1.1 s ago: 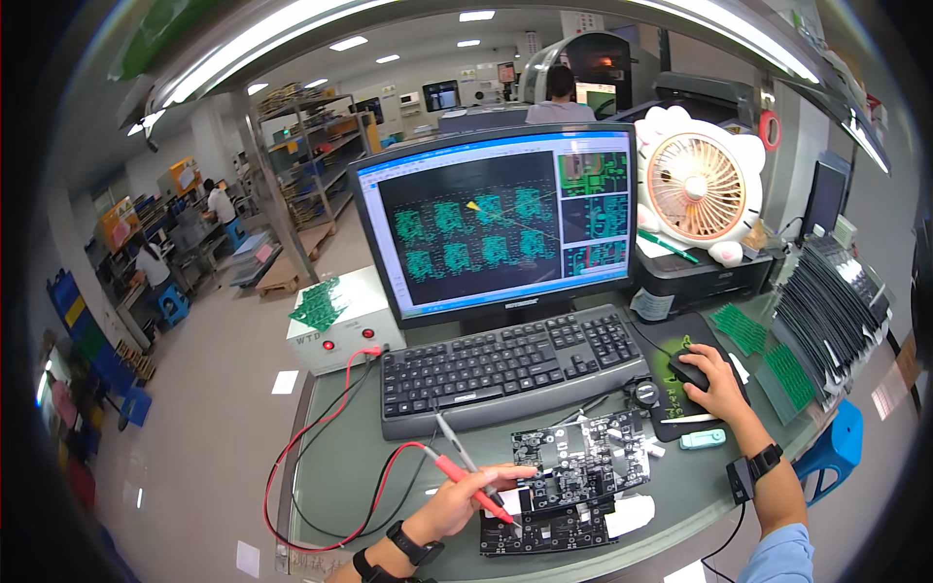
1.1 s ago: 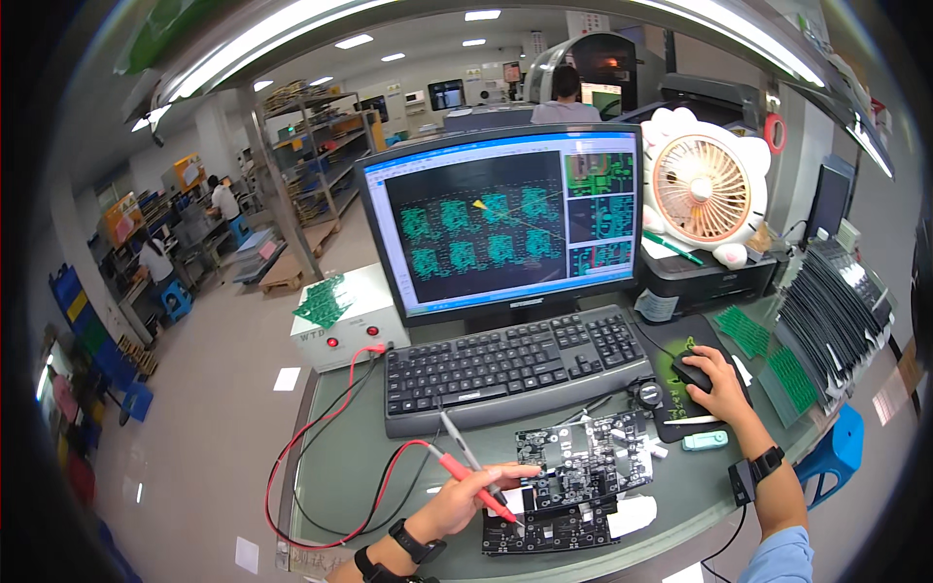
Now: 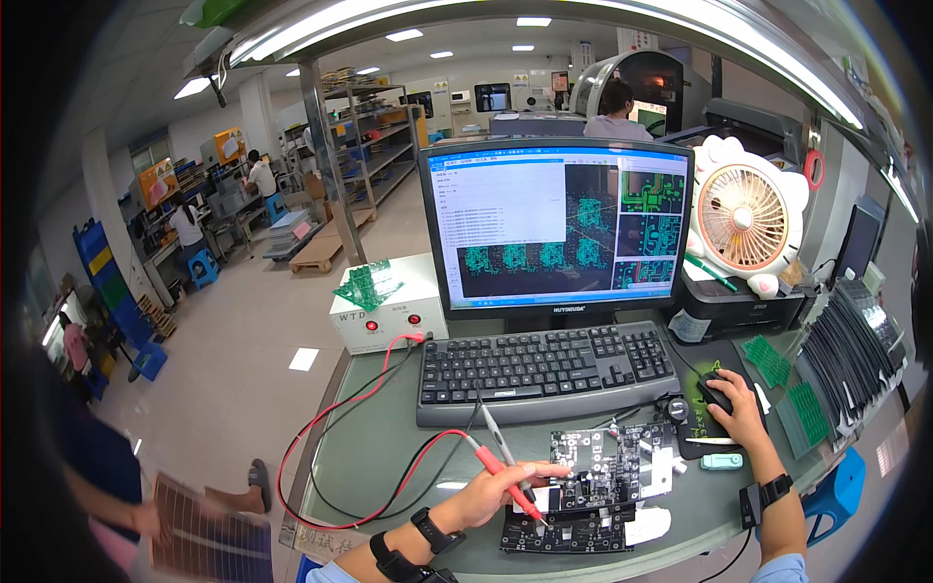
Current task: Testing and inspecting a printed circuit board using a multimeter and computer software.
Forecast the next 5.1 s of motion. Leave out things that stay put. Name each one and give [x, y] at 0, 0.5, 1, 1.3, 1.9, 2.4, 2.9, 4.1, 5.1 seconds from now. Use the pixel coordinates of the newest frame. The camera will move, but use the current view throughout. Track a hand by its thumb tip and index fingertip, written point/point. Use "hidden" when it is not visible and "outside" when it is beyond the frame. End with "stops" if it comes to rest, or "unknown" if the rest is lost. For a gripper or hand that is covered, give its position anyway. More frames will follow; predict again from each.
right hand: [712, 412]/[712, 386] [711, 413]/[713, 380] [711, 413]/[715, 378] [711, 413]/[715, 378] [716, 409]/[716, 385] [717, 407]/[720, 382] [675, 373]/[656, 363] [653, 360]/[638, 357] [712, 397]/[715, 372]

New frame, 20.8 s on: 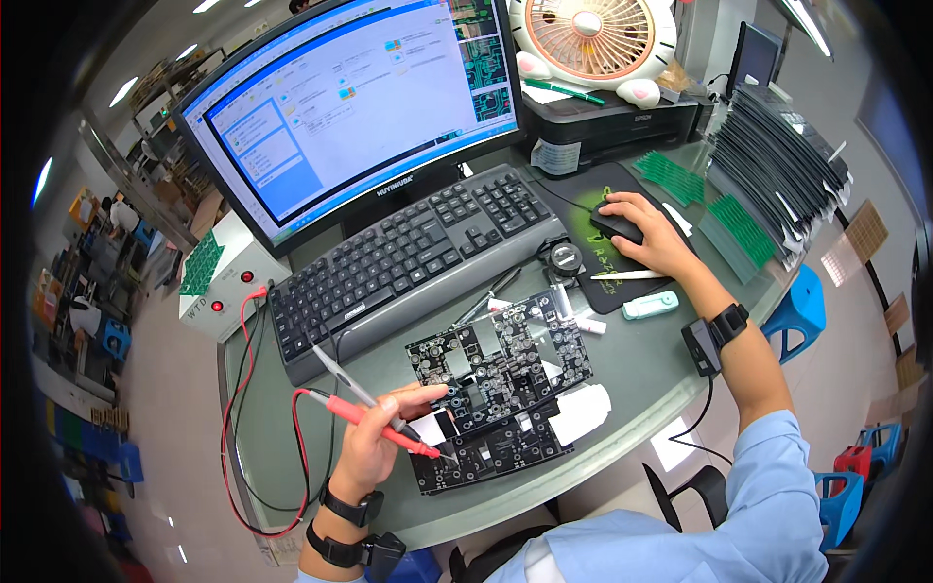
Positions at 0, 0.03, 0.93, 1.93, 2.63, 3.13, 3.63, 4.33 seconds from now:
red and grey test probes: [375, 417] [374, 416] [385, 409] [389, 409] [380, 410] [379, 410] [379, 410] [393, 403]
left hand: [388, 397]/[440, 389] [387, 396]/[439, 389] [399, 392]/[448, 385] [405, 391]/[448, 381] [399, 394]/[443, 385] [398, 393]/[443, 384] [398, 393]/[443, 382] [411, 388]/[454, 378]

